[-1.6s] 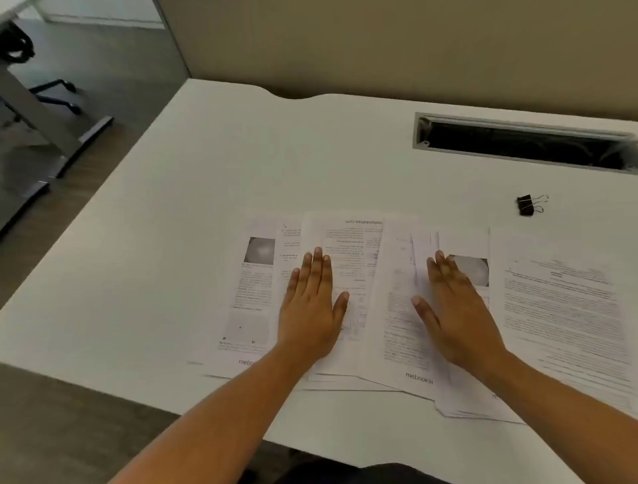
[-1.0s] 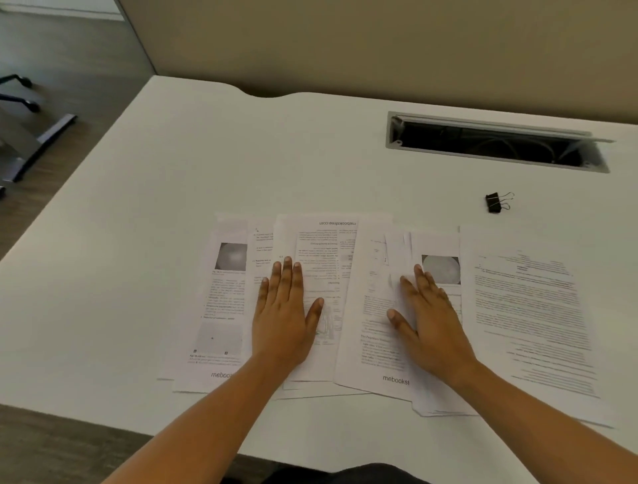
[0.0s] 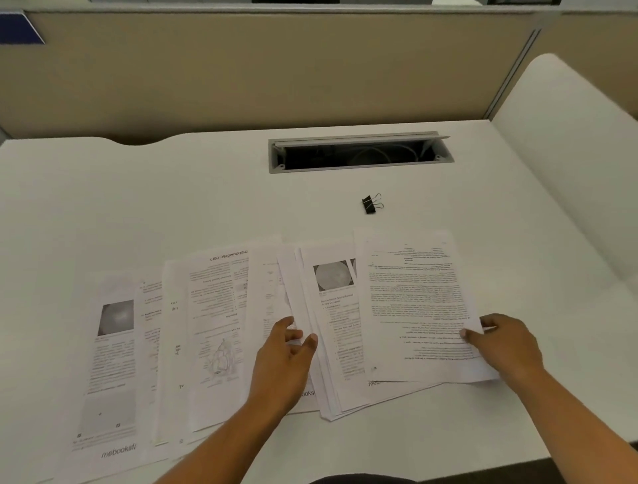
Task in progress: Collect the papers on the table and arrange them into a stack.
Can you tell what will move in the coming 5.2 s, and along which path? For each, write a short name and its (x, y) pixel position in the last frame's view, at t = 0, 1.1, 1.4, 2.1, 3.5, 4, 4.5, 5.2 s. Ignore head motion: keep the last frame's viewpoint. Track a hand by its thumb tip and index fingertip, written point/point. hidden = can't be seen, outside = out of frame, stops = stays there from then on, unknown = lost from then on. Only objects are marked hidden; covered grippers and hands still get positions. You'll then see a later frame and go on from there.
stack of printed papers: (419, 304) (251, 327) (207, 340) (214, 336) (271, 314) (241, 322) (218, 335) (209, 328)
sheet with two round retina photos: (344, 321) (384, 317) (378, 318) (424, 289) (299, 306) (267, 315) (242, 328) (234, 321)
text sheets with two-column top page: hidden hidden hidden (355, 325) (355, 325) (381, 315) (388, 306) (410, 246)
left hand: (312, 330)/(294, 312) (196, 324)/(208, 315) (154, 339)/(167, 326) (163, 339)/(176, 326) (223, 308)/(231, 295) (198, 322)/(206, 309) (169, 339)/(175, 324) (161, 332)/(169, 320)
right hand: (457, 330)/(472, 331) (409, 338)/(441, 320) (412, 349)/(431, 337) (480, 331)/(473, 321) (339, 344)/(338, 316) (392, 340)/(431, 323) (416, 332)/(422, 342) (449, 299)/(438, 288)

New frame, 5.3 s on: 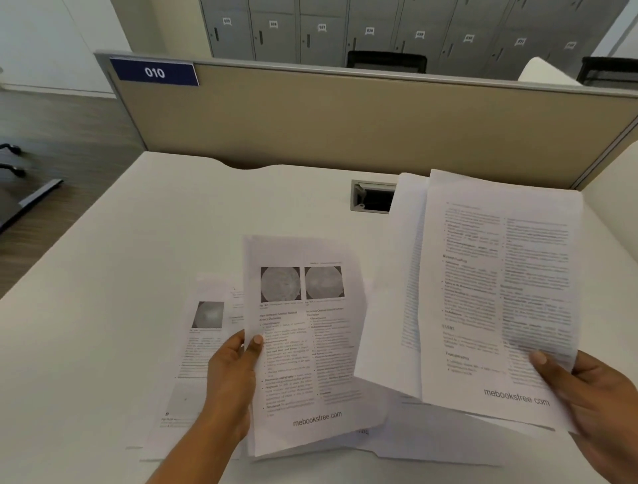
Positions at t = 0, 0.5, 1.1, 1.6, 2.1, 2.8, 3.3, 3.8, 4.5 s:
stack of printed papers: (309, 342) (372, 345) (359, 337) (372, 340) (361, 341) (377, 340) (380, 343) (378, 340) (378, 345)
text sheets with two-column top page: (486, 299) (399, 327) (468, 299) (380, 319) (370, 327) (383, 332) (385, 335) stops
sheets with graph on top page: hidden hidden hidden hidden hidden hidden hidden (162, 378) (181, 391)
sheets with exam questions on top page: (194, 359) (194, 359) (194, 359) (194, 359) (194, 359) (194, 359) (192, 363) (203, 378) (211, 389)
left hand: (264, 336)/(272, 326) (302, 321)/(317, 319) (292, 328)/(297, 316) (308, 332)/(310, 320) (289, 322)/(304, 315) (220, 369)/(166, 362) (180, 349)/(171, 372) (157, 362)/(154, 358) (200, 359)/(200, 363)
right hand: (534, 363)/(516, 349) (443, 369)/(437, 347) (496, 347)/(489, 338) (426, 353)/(432, 353) (408, 346)/(399, 338) (398, 357)/(403, 351) (405, 360)/(404, 354) stops

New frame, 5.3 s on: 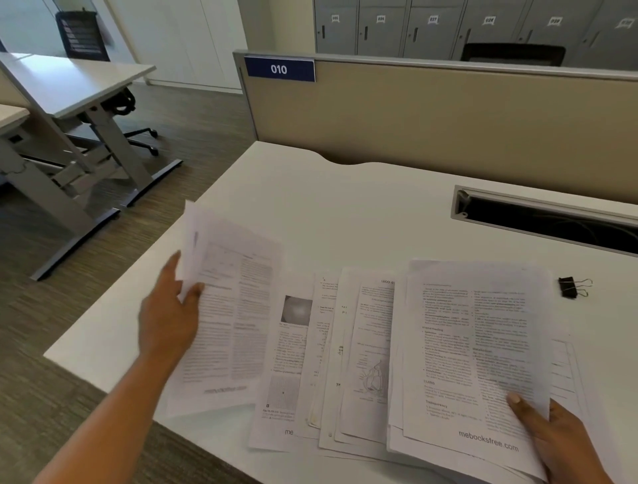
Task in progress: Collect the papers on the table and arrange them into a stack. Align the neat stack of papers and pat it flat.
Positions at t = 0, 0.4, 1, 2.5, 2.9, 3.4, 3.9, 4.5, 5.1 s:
stack of printed papers: (471, 367) (455, 363) (435, 340) (477, 378) (477, 377) (463, 381) (454, 383) (414, 337) (439, 345)
text sheets with two-column top page: (476, 362) (458, 357) hidden hidden hidden hidden hidden hidden hidden
sheets with graph on top page: (224, 314) (253, 249) (421, 335) (469, 380) (470, 377) (455, 384) (445, 385) hidden hidden
sheets with exam questions on top page: (297, 359) (297, 359) hidden (322, 355) (304, 356) (320, 338) (267, 291) (411, 300) (443, 329)
left hand: (203, 283)/(180, 250) (203, 225)/(205, 217) (372, 286)/(354, 268) (328, 342)/(315, 355) (313, 350)/(273, 331) (311, 317)/(313, 327) (230, 264)/(233, 259) (339, 278)/(338, 266) (395, 308)/(395, 296)
right hand: (505, 393)/(505, 388) (493, 385)/(490, 381) (490, 363)/(474, 360) (518, 404)/(512, 387) (517, 404)/(508, 391) (507, 403)/(503, 392) (499, 401)/(493, 395) (482, 368)/(478, 369) (528, 334)/(490, 342)

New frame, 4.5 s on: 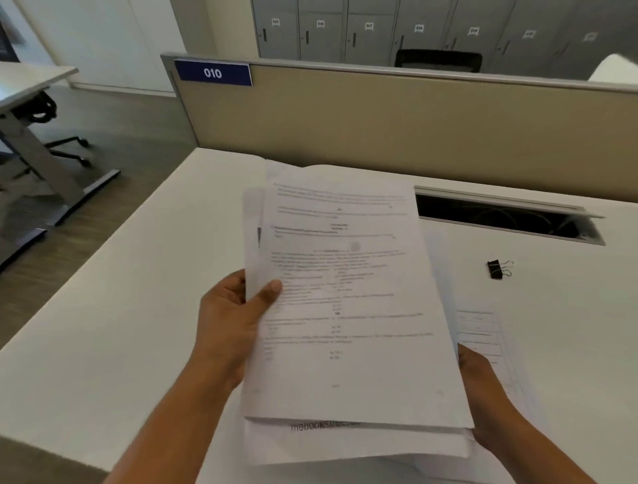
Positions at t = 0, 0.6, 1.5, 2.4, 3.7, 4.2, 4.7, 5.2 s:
stack of printed papers: (359, 334) (382, 339) (422, 286) (396, 287) (316, 322) (387, 324) (404, 327) (357, 312)
sheets with exam questions on top page: (349, 299) (381, 324) (422, 286) (396, 287) (316, 322) hidden hidden hidden
sheet with boxed question table: (483, 344) (483, 344) (483, 344) (483, 344) (523, 325) (415, 311) (426, 315) (374, 310)
left hand: (280, 286)/(278, 274) (340, 309)/(340, 296) (373, 287)/(369, 263) (358, 288)/(357, 277) (287, 319)/(287, 310) (344, 329)/(347, 319) (320, 298)/(353, 299) (302, 304)/(310, 299)
right hand: (424, 355)/(421, 356) (456, 318)/(427, 330) (442, 312)/(455, 277) (444, 316)/(436, 318) (565, 358)/(555, 349) (450, 327)/(451, 327) (455, 333)/(450, 324) (456, 356)/(474, 347)

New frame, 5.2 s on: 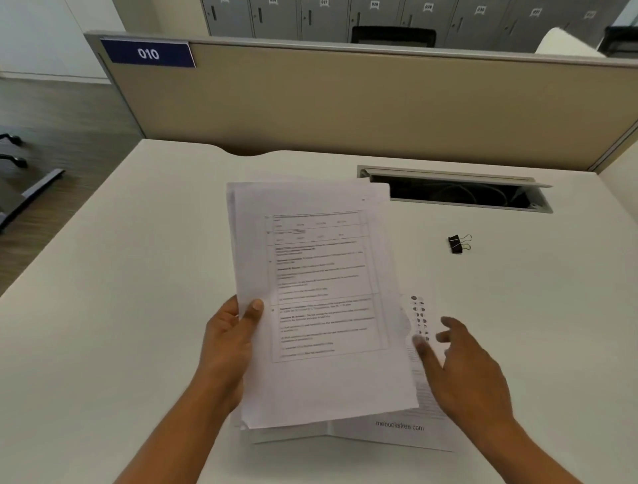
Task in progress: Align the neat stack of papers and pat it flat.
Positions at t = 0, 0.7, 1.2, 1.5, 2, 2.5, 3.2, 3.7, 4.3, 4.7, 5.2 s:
stack of printed papers: (319, 301) (283, 319) (291, 315) (308, 319) (361, 317) (383, 314) (439, 309) (437, 312) (459, 309) (397, 310) (365, 305)
sheet with boxed question table: (321, 301) (281, 321) (292, 316) (292, 319) hidden hidden hidden hidden hidden hidden hidden
sheet with brain diagram: (417, 364) (436, 333) (482, 284) (396, 287) (364, 309) (387, 309) (440, 309) (438, 313) (460, 309) (446, 264) hidden
sheet with anatomical line drawings: (283, 359) (283, 359) (283, 359) (283, 359) (283, 359) (283, 359) (283, 359) (277, 351) (230, 272) (347, 275) (354, 296)
left hand: (261, 299)/(270, 292) (226, 319)/(237, 310) (237, 314)/(247, 305) (276, 310)/(286, 305) (310, 311)/(318, 306) (307, 298)/(325, 298) (290, 337)/(247, 318) (305, 348)/(270, 329) (217, 288)/(227, 285) (306, 295)/(313, 288) (317, 292)/(319, 282)
right hand: (418, 334)/(436, 322) (458, 363)/(477, 356) (510, 330)/(498, 318) (445, 325)/(435, 315) (410, 330)/(435, 312) (424, 334)/(414, 325) (462, 345)/(458, 336) (461, 347)/(457, 338) (484, 343)/(478, 335) (418, 337)/(421, 330) (409, 319)/(399, 320)

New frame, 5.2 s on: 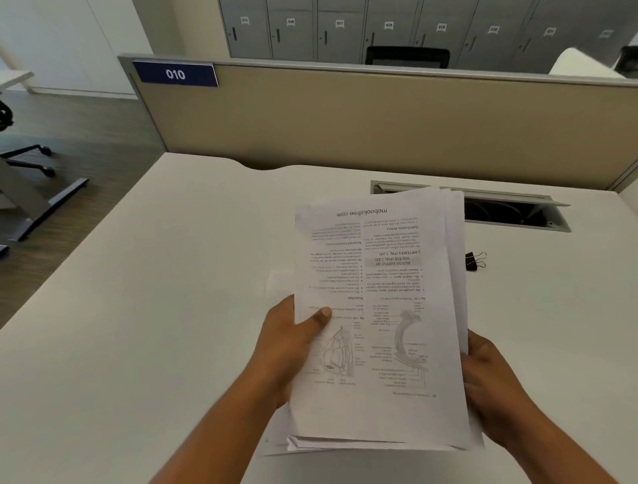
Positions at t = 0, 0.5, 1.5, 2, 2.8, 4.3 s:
stack of printed papers: (379, 321) (429, 328) (433, 345) (392, 377) (393, 377) (383, 343)
sheet with anatomical line drawings: (377, 317) (424, 328) (429, 345) (392, 377) (393, 377) hidden
sheets with eye illustrations: hidden hidden (284, 344) (281, 337) (219, 281) (380, 338)
sheets with small face diagram: (322, 425) (322, 425) (305, 357) (302, 351) (299, 360) (299, 360)
left hand: (331, 307)/(333, 297) (312, 333)/(305, 330) (292, 355)/(276, 356) (282, 351)/(281, 359) (166, 301)/(171, 306) (331, 328)/(329, 310)
right hand: (423, 338)/(412, 338) (472, 350)/(461, 345) (477, 370)/(469, 366) (434, 387)/(427, 379) (434, 387)/(427, 379) (440, 347)/(424, 337)

